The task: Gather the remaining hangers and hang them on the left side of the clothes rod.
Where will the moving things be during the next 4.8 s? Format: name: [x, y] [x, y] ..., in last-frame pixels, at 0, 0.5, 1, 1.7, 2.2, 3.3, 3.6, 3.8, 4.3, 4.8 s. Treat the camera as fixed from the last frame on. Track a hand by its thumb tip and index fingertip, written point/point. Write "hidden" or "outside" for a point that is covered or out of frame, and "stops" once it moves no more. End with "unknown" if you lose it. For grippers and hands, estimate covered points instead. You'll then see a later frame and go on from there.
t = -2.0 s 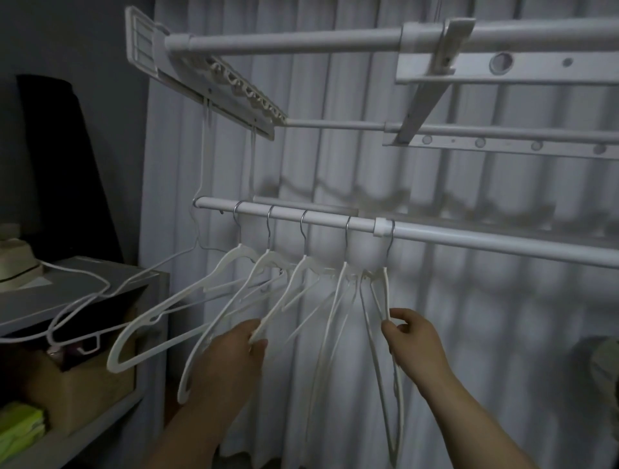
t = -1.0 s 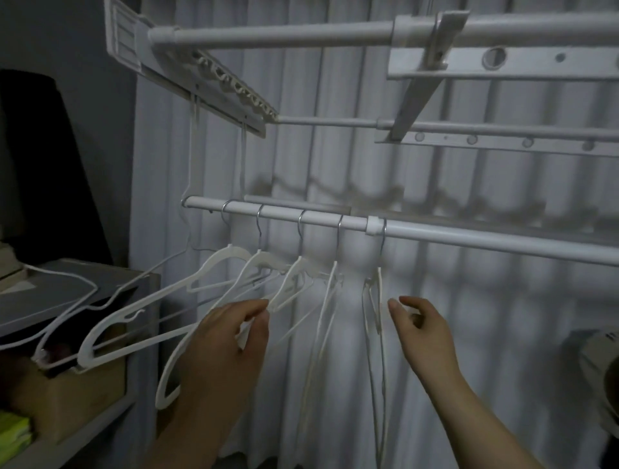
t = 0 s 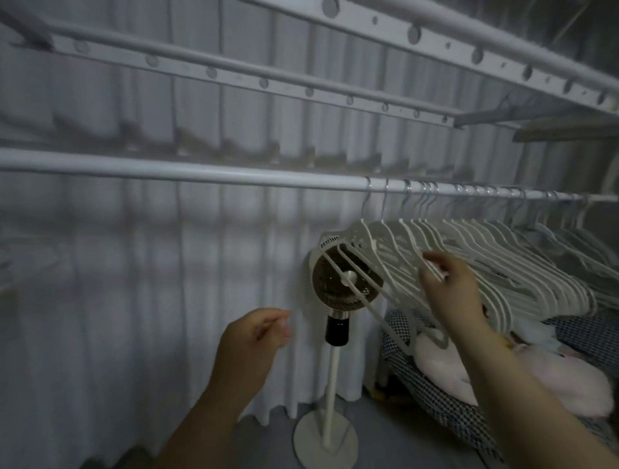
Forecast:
white plastic hanger: [366, 271] [377, 272] [349, 274] [120, 286] outside outside outside outside outside outside
white plastic hanger: [389, 271] [392, 271] [364, 273] [156, 282] [73, 278] [97, 282] [105, 283] [95, 285] [95, 286] [56, 283]
left hand: [280, 317]/[294, 318] [406, 299]/[390, 285] [389, 324]/[373, 296] [141, 337]/[125, 300] outside outside outside outside outside outside
right hand: [419, 264]/[421, 250] [398, 266]/[401, 253] [363, 266]/[354, 269] [139, 274]/[134, 263] [33, 276]/[38, 255] [58, 285]/[59, 262] [67, 287]/[67, 264] [56, 287]/[55, 265] [52, 286]/[54, 265] [72, 266]/[76, 270]

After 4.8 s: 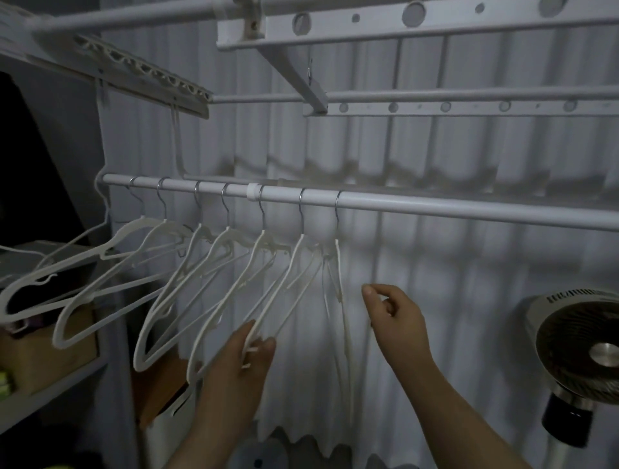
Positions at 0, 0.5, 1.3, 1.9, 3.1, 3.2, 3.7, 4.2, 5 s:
white plastic hanger: hidden hidden outside outside [360, 299] [359, 298] [353, 299] [355, 298] [375, 304]
white plastic hanger: hidden hidden outside outside [388, 305] [387, 305] [404, 308] [404, 309] [396, 309]
left hand: [266, 336]/[259, 317] [494, 377]/[520, 370] outside outside [334, 345]/[333, 318] [327, 348]/[328, 319] [314, 351]/[315, 323] [319, 354]/[319, 324] [266, 287]/[259, 284]
right hand: [363, 285]/[361, 288] outside outside outside [377, 325]/[377, 296] [375, 326]/[373, 289] [394, 327]/[395, 292] [399, 331]/[398, 294] [395, 312]/[403, 283]

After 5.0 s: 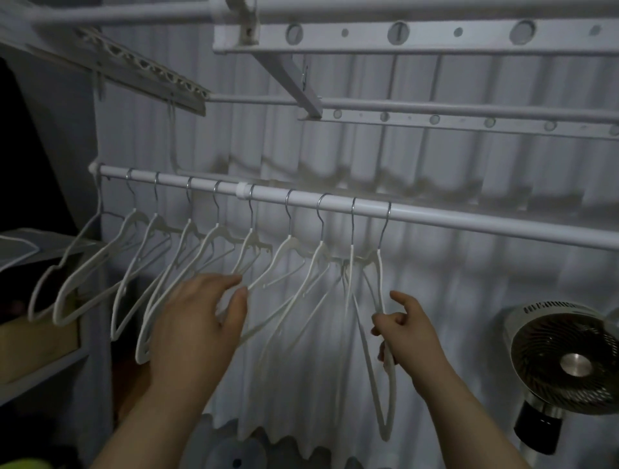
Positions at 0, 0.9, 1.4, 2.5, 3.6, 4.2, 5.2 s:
white plastic hanger: [306, 297] [306, 297] [318, 300] [302, 292] stops
white plastic hanger: [347, 303] [347, 303] [347, 303] [347, 303] [331, 298] [338, 298] hidden
white plastic hanger: [375, 311] [375, 308] [374, 309] [372, 310] [379, 313] [377, 312] [358, 300]
left hand: [248, 283]/[242, 280] [252, 288]/[241, 296] [335, 320]/[307, 284] [296, 289]/[289, 269] [313, 332]/[311, 356] [328, 326]/[321, 313] outside
right hand: [373, 314]/[383, 287] [372, 314]/[372, 295] [371, 313]/[371, 293] [371, 313]/[370, 294] [380, 313]/[380, 285] [373, 303]/[380, 285] outside

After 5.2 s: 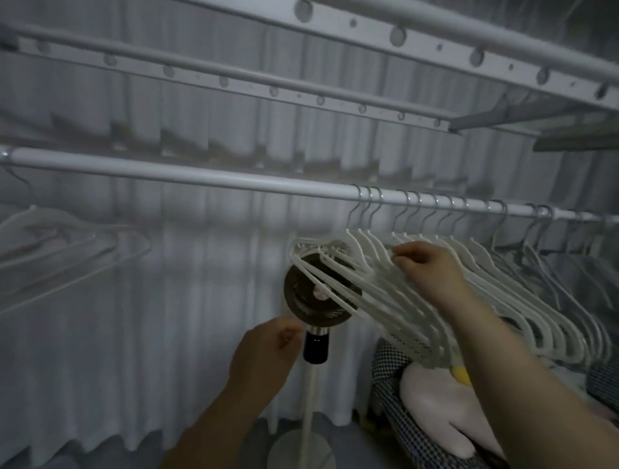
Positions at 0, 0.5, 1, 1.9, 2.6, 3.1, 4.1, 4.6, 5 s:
white plastic hanger: [353, 280] [349, 284] [287, 277] [62, 272] [43, 271] [46, 275] [41, 270] stops
white plastic hanger: [368, 280] [361, 284] [295, 276] [117, 275] [124, 276] [134, 279] [100, 270] stops
white plastic hanger: [384, 280] [384, 280] [384, 280] [384, 280] [384, 280] [384, 280] [384, 280] [378, 283] [335, 282]
white plastic hanger: [411, 282] [411, 282] [411, 282] [411, 282] [411, 282] [411, 282] [411, 282] [412, 284] [355, 283]
left hand: [299, 329]/[311, 333] [387, 316]/[362, 301] [303, 326]/[292, 304] [5, 328]/outside outside outside [360, 348]/[378, 352] [434, 317]/[431, 327] [343, 318]/[360, 344]
right hand: [396, 253]/[389, 244] [356, 275]/[355, 266] [277, 270]/[296, 278] [79, 259]/[82, 273] [76, 258]/[74, 272] [83, 251]/[89, 261] [444, 264]/[436, 257] [406, 282]/[416, 293] [340, 280]/[349, 297]

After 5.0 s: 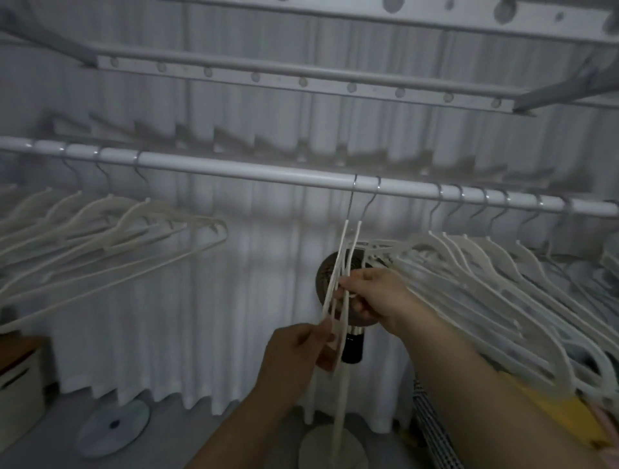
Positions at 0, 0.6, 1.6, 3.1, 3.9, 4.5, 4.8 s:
white plastic hanger: [334, 278] [193, 259] [164, 255] [158, 254] stops
white plastic hanger: [349, 280] [229, 261] [205, 263] [199, 261] stops
white plastic hanger: [445, 285] [445, 285] [445, 285] [445, 285] [461, 294] [408, 289] [337, 277]
white plastic hanger: [464, 287] [464, 287] [464, 287] [464, 287] [464, 287] [426, 289] [373, 286]
left hand: [327, 316]/[339, 345] [135, 292]/[151, 278] [100, 296]/[114, 271] [354, 309]/[368, 313] [497, 343]/[488, 324] [392, 324]/[398, 313] [304, 290]/[320, 284]
right hand: [337, 276]/[339, 295] [208, 262]/[221, 240] [177, 260]/[192, 236] [497, 265]/[486, 258] [473, 292]/[481, 263] [407, 275]/[416, 261] [360, 283]/[361, 263]

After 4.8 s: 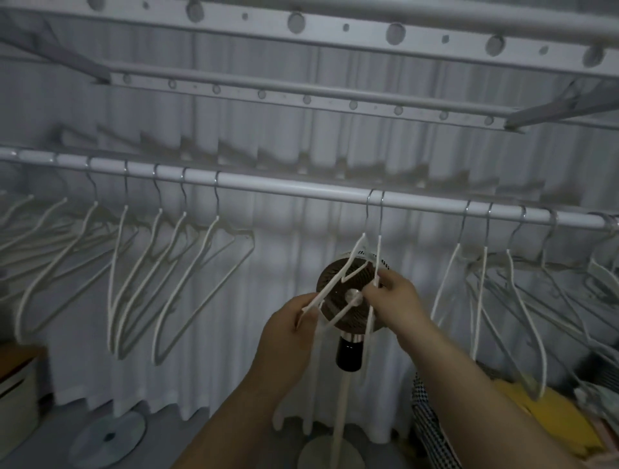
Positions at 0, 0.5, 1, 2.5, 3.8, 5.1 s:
white plastic hanger: [340, 283] [250, 272] [211, 270] [234, 267] stops
white plastic hanger: [373, 292] [295, 281] [256, 278] [258, 272] stops
white plastic hanger: [441, 295] [441, 295] [441, 295] [441, 295] [333, 283] [295, 277]
white plastic hanger: [480, 300] [480, 300] [480, 300] [480, 300] [373, 290] [343, 286]
left hand: [311, 295]/[325, 291] [208, 298]/[221, 306] [172, 301]/[182, 309] [406, 321]/[429, 325] [334, 307]/[341, 286] [273, 300]/[281, 278]
right hand: [361, 289]/[361, 271] [284, 286]/[283, 269] [246, 283]/[253, 257] [523, 275]/[515, 267] [377, 280]/[372, 270] [335, 281]/[333, 267]

